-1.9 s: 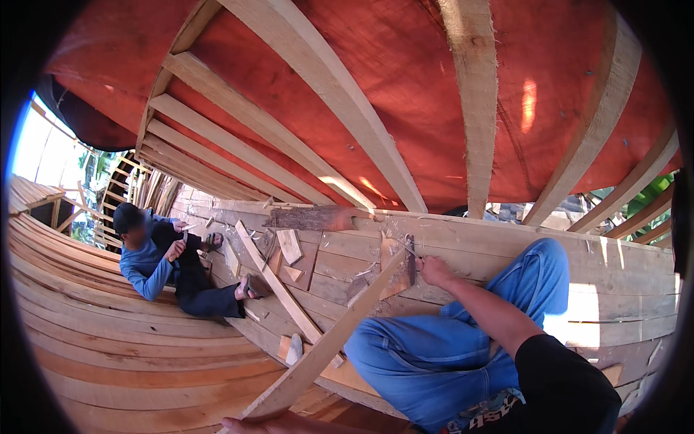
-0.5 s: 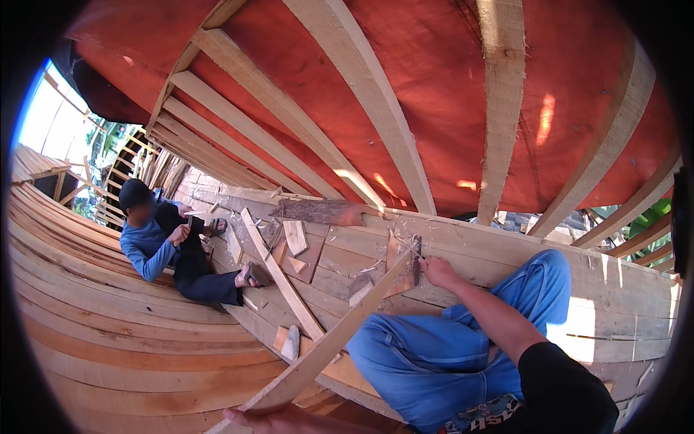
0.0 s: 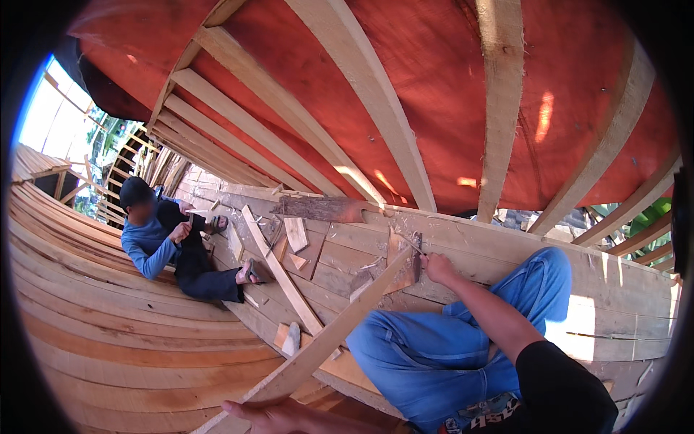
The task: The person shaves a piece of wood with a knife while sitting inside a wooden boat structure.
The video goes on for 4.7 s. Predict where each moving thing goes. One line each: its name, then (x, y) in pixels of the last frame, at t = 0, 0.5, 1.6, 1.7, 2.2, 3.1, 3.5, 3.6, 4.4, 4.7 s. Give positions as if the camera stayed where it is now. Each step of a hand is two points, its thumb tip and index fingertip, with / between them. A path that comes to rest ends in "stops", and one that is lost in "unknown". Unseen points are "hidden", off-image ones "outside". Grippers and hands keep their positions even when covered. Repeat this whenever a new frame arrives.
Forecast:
long tapered wooden plank: (321, 347) (316, 345) (326, 356) (315, 364) (299, 372) (313, 376) (311, 376) (312, 376) (298, 380) (301, 382)
curved knife with wooden handle: (416, 250) (430, 251) (420, 255) (397, 279) (407, 279) (403, 282) (389, 285) (407, 277) stops
left hand: (224, 403)/(205, 419) (217, 392)/(203, 407) (241, 413)/(228, 405) (241, 420)/(237, 409) (228, 401)/(225, 400) (244, 414)/(237, 418) (245, 409)/(238, 413) (246, 408)/(236, 413) stops
right hand: (423, 256)/(431, 264) (427, 255)/(434, 264) (427, 261)/(433, 267) (412, 283)/(420, 289) (408, 287)/(416, 292) (406, 291)/(413, 297) (405, 294)/(411, 298) (411, 285)/(418, 289) (412, 276)/(419, 282) (408, 283)/(417, 289)

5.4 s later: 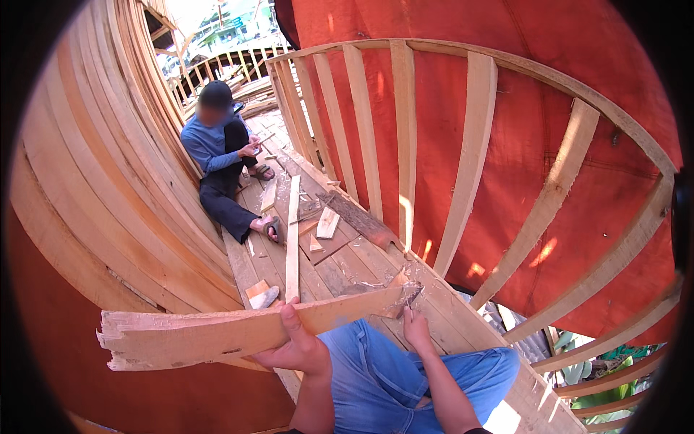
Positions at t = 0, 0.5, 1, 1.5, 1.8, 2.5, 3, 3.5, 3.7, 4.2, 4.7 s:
long tapered wooden plank: (271, 328) (271, 333) (276, 330) (274, 327) (280, 326) (285, 321) (294, 316) (293, 317) (298, 311) (325, 303) (326, 302)
left hand: (281, 307)/(240, 313) (284, 312)/(242, 318) (288, 306)/(245, 311) (280, 304)/(238, 308) (284, 303)/(250, 309) (290, 303)/(250, 305) (277, 303)/(244, 307) (273, 303)/(234, 306) (269, 297)/(233, 300) (271, 290)/(241, 293) (264, 289)/(239, 290)

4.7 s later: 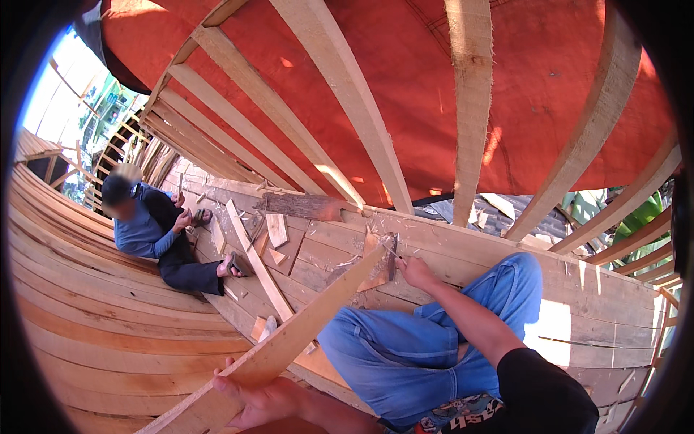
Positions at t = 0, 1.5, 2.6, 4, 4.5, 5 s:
long tapered wooden plank: (284, 346) (295, 334) (303, 379) (287, 354) (291, 356) (293, 354)
curved knife with wooden handle: (394, 255) (399, 249) (471, 292) (389, 278) (392, 269) (390, 265)
left hand: (214, 379)/(206, 382) (209, 381)/(200, 382) outside/(240, 406) (218, 425)/(225, 388) (221, 431)/(229, 391) outside/(231, 392)
right hand: (400, 259)/(407, 267) (395, 254)/(403, 263) (478, 308)/(473, 323) (391, 290)/(401, 297) (394, 282)/(403, 289) (393, 272)/(400, 277)

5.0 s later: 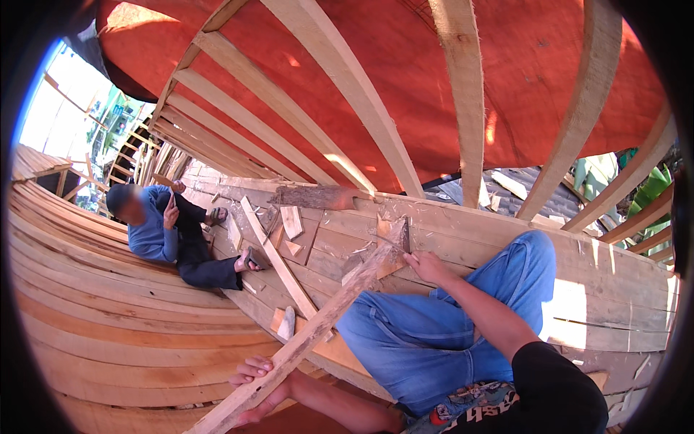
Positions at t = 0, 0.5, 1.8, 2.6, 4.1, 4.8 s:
long tapered wooden plank: (306, 340) (316, 330) (316, 321) (315, 319) (365, 264) (276, 294)
curved knife with wooden handle: (400, 251) (400, 252) (388, 241) (392, 234) (393, 237) (442, 246)
left hand: (237, 422)/(246, 379) (240, 425)/(247, 379) (240, 427)/(246, 379) (233, 419)/(241, 372) (241, 393)/(255, 334) (194, 337)/(218, 302)
right hand: (403, 258)/(411, 263) (407, 256)/(416, 263) (402, 248)/(411, 254) (402, 241)/(413, 250) (405, 246)/(410, 255) (478, 293)/(483, 274)

